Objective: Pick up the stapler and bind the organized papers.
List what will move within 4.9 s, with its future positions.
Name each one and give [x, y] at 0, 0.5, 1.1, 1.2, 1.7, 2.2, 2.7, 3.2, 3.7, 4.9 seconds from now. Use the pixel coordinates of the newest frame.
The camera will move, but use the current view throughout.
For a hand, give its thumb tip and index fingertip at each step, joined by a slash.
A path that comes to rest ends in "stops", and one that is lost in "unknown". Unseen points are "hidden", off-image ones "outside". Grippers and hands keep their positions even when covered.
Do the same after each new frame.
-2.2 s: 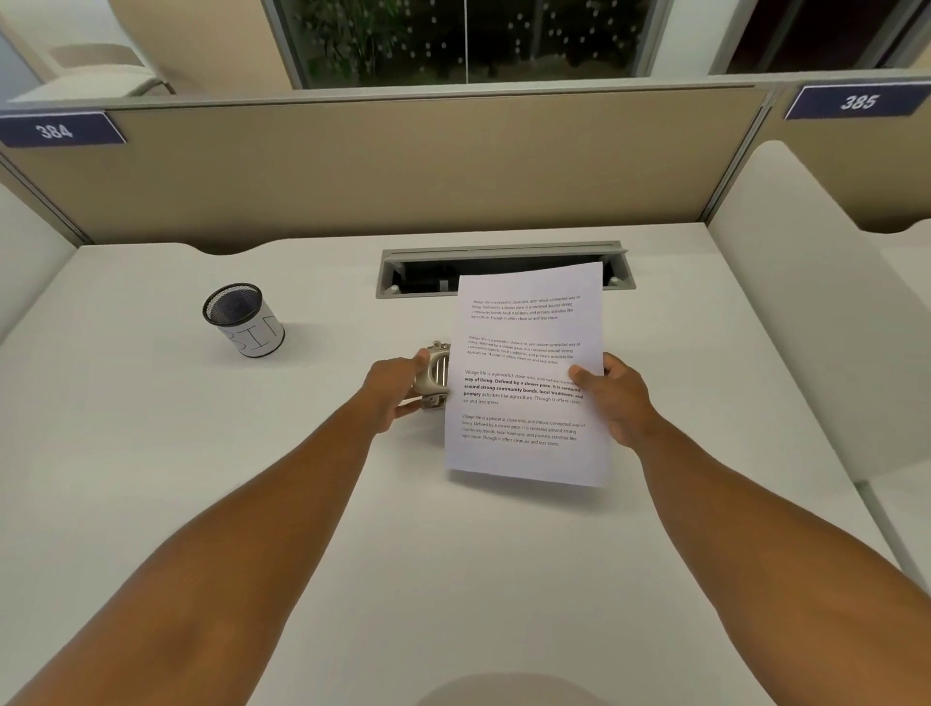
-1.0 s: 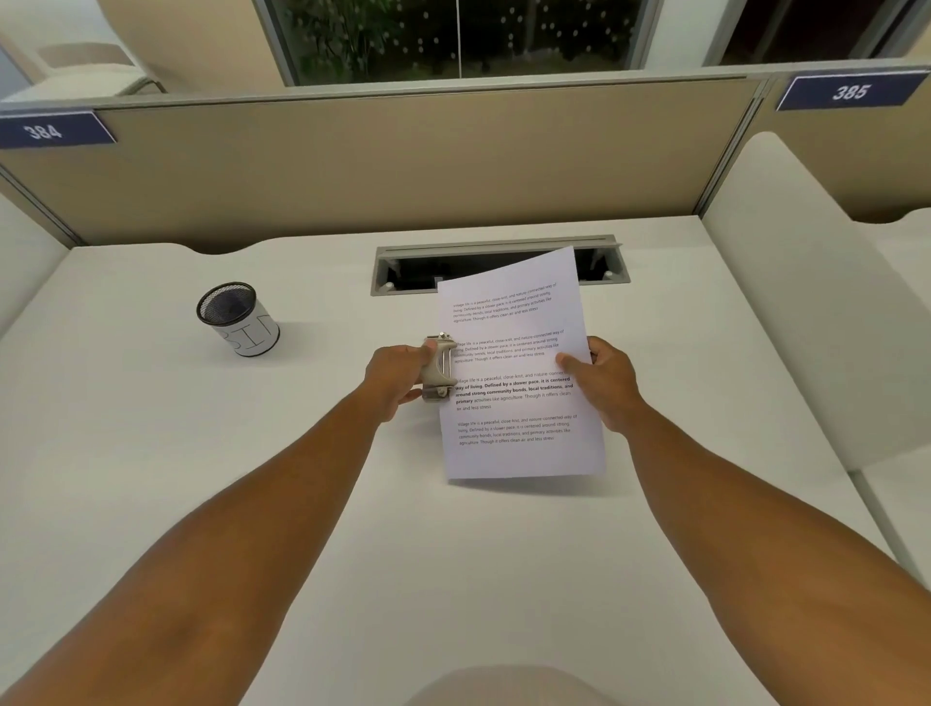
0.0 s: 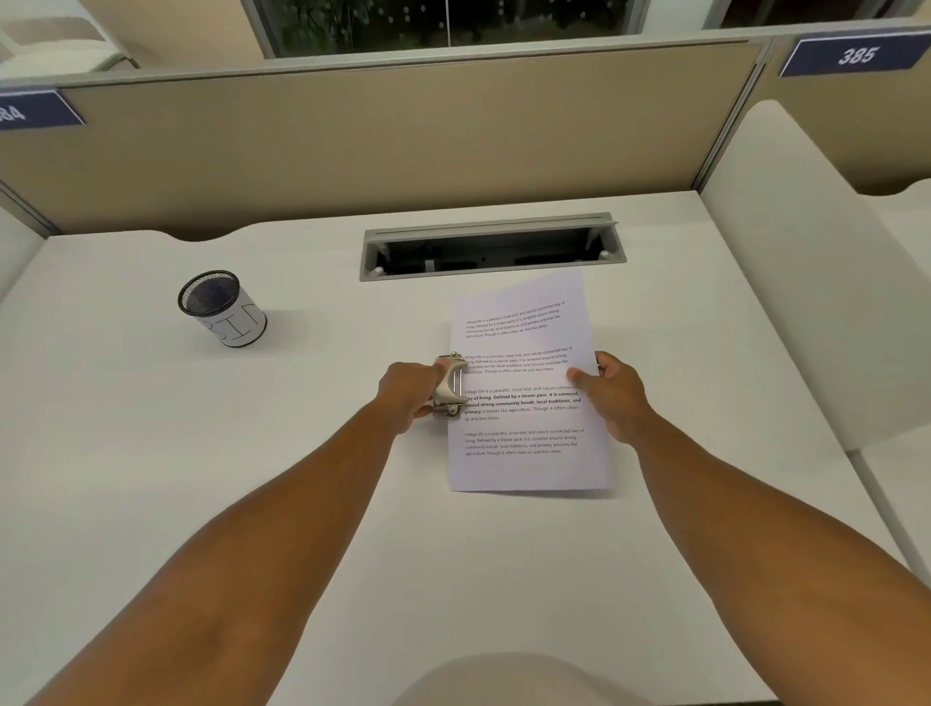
printed white paper sheets: [525, 386] [530, 401] [533, 409] [533, 410] [531, 411] [534, 411] [532, 410] [533, 410] [533, 409] [548, 400]
metal hole punch (stapler): [449, 384] [456, 397] [459, 406] stops
left hand: [445, 364]/[439, 381] [450, 376]/[443, 393] [457, 387]/[447, 400] [456, 389]/[447, 401] [460, 390]/[448, 401] [462, 390]/[445, 393] [459, 390]/[454, 395] [458, 390]/[447, 402] stops
right hand: [569, 373]/[569, 361] [572, 390]/[572, 379] [573, 399]/[570, 386] [573, 400]/[570, 388] [573, 402]/[572, 388] [572, 403]/[572, 388] [571, 406]/[571, 390] [570, 407]/[573, 392] [570, 407]/[572, 390] [596, 396]/[588, 383]

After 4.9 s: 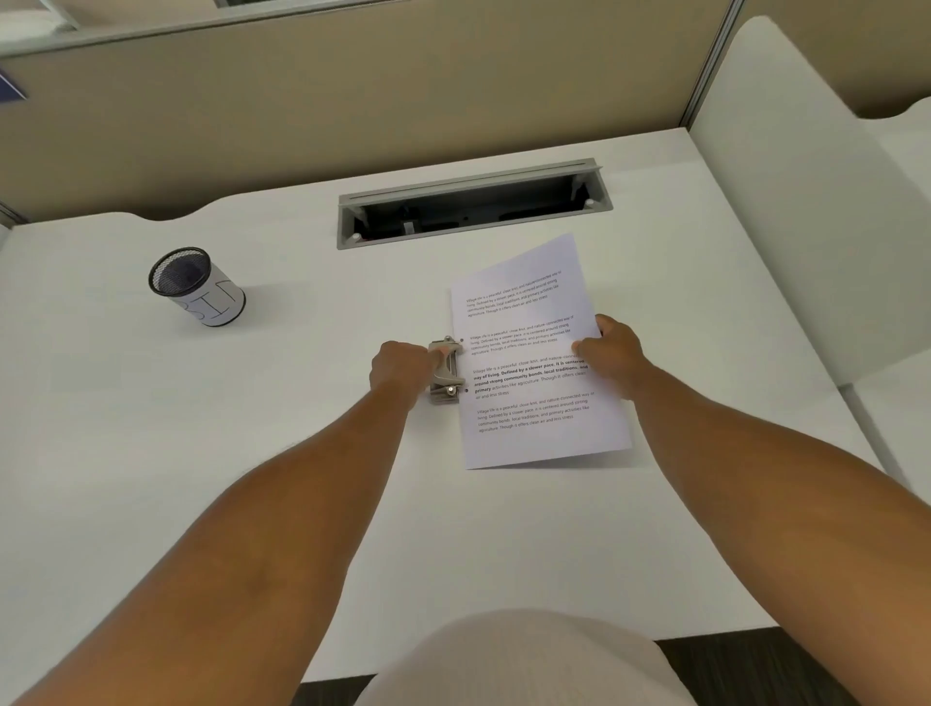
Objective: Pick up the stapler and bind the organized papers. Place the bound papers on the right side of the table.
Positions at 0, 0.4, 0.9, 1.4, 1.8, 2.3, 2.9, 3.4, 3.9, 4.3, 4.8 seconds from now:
printed white paper sheets: [535, 357] [559, 342] [577, 312] [589, 307] [580, 307] [576, 301] [616, 309] [656, 285] [688, 271] stops
left hand: [445, 350]/[434, 370] [453, 318]/[431, 314] [506, 312]/[491, 305] [516, 328]/[510, 337] [508, 300]/[504, 321] [503, 282]/[500, 291] [548, 294]/[541, 291] [593, 272]/[591, 270] [624, 264]/[621, 261] [633, 270]/[634, 266] [632, 267]/[611, 253]
right hand: [583, 349]/[574, 336] [611, 337]/[600, 323] [631, 320]/[626, 298] [642, 314]/[640, 292] [635, 314]/[631, 292] [626, 311]/[624, 291] [661, 300]/[670, 293] [736, 272]/[728, 256] [771, 261]/[759, 247] [757, 266]/[755, 258] [730, 274]/[735, 267]

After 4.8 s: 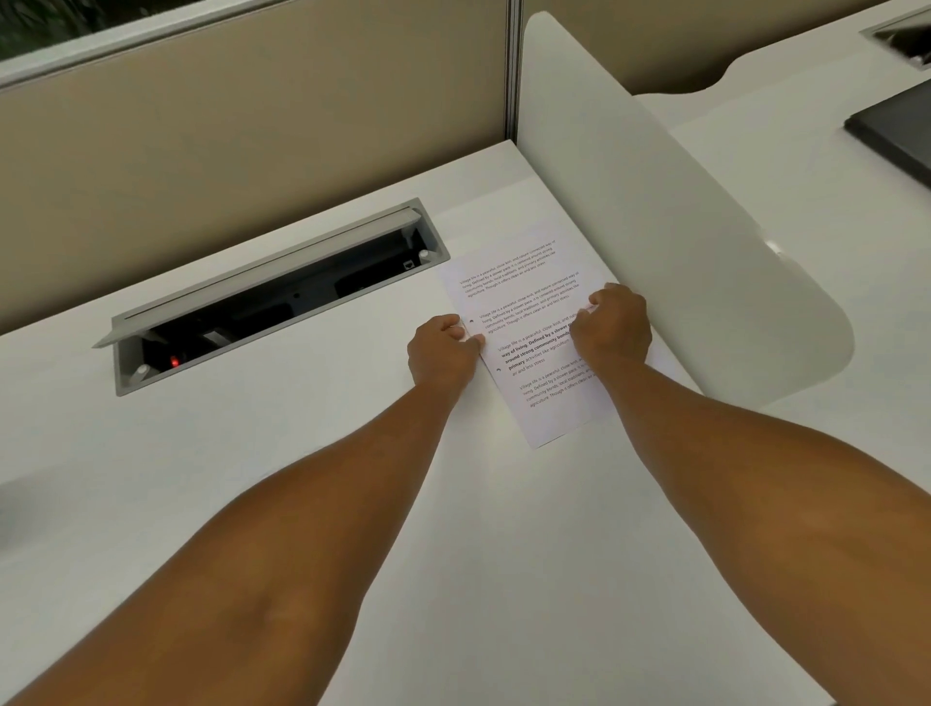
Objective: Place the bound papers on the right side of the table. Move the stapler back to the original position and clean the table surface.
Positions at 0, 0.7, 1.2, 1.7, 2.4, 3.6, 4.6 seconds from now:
metal hole punch (stapler): [293, 524] [293, 524] [293, 524] [293, 524] [293, 524] [260, 522] [86, 616]
left hand: [480, 334]/[456, 318] [491, 346]/[473, 313] [456, 359]/[443, 333] [353, 412]/[338, 391] [258, 511]/[234, 506] [209, 536]/[225, 549] [3, 656]/[33, 660]
right hand: [588, 313]/[593, 300] [588, 311]/[597, 303] [533, 325]/[543, 307] [416, 399]/[425, 368] [319, 512]/[324, 469] [298, 562]/[291, 512] [238, 587]/[240, 521]

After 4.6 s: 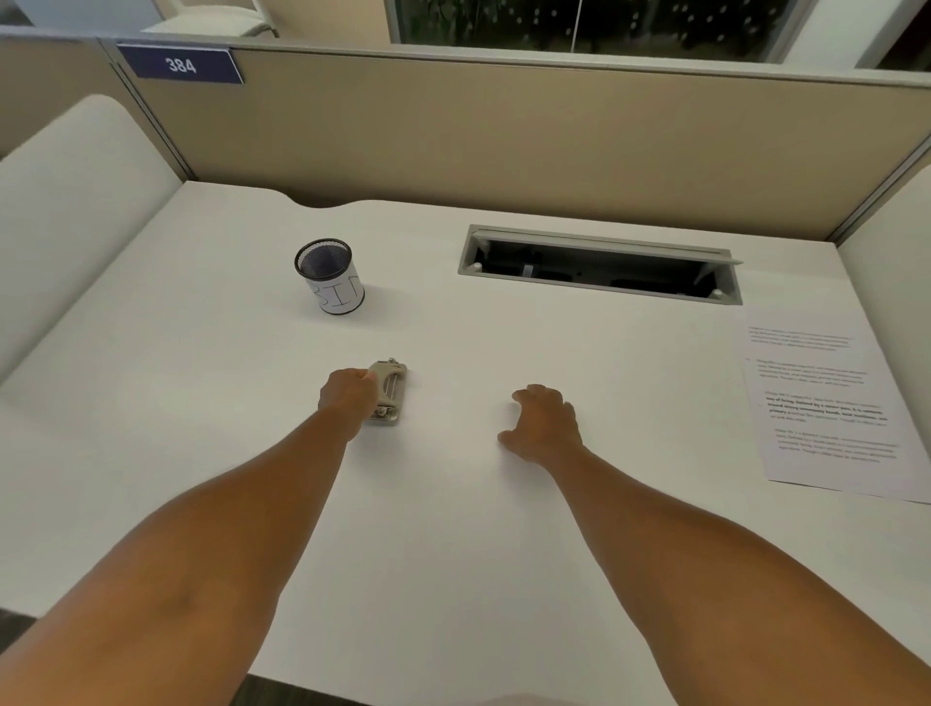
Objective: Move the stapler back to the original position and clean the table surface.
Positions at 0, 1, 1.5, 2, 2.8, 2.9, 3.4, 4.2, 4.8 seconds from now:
left hand: [367, 379]/[378, 392] [439, 371]/[435, 354] [491, 410]/[483, 385] stops
right hand: [506, 431]/[518, 393] [553, 428]/[543, 396] [537, 460]/[568, 401] [539, 432]/[560, 394] [559, 404]/[551, 401] [552, 406]/[549, 398] [546, 401]/[542, 401] [541, 401]/[538, 396] [550, 402]/[542, 409]

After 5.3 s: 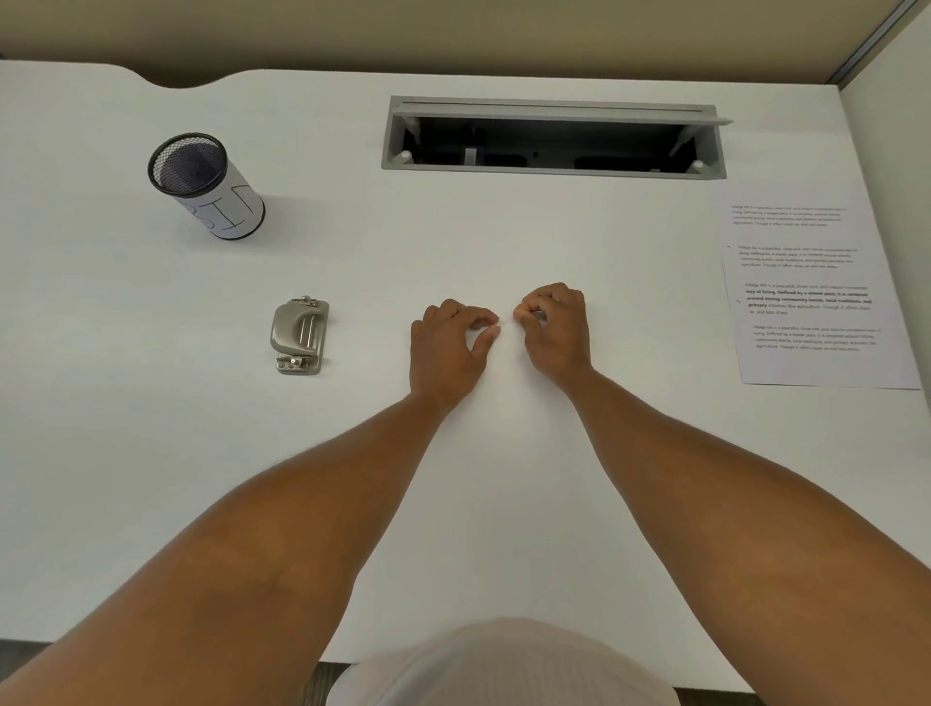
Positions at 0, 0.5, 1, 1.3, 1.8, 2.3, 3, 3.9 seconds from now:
tiny white paper scrap: [518, 313] [521, 311] [521, 307] [521, 300] [492, 323] [413, 276] [249, 185] hidden
tiny white paper scrap: [502, 322] [509, 323] [509, 322] [484, 303] [464, 309] [385, 271] [223, 186] hidden
left hand: [493, 326]/[493, 320] [503, 316]/[500, 319] [493, 318]/[498, 324] [469, 308]/[476, 307] [454, 316]/[456, 311] [375, 277]/[382, 264] [211, 188]/[216, 177] [151, 153]/[171, 143]
right hand: [524, 315]/[519, 320] [531, 315]/[522, 320] [532, 310]/[524, 317] [531, 301]/[525, 306] [504, 320]/[494, 325] [424, 272]/[417, 277] [258, 181]/[249, 186] [190, 143]/[179, 152]

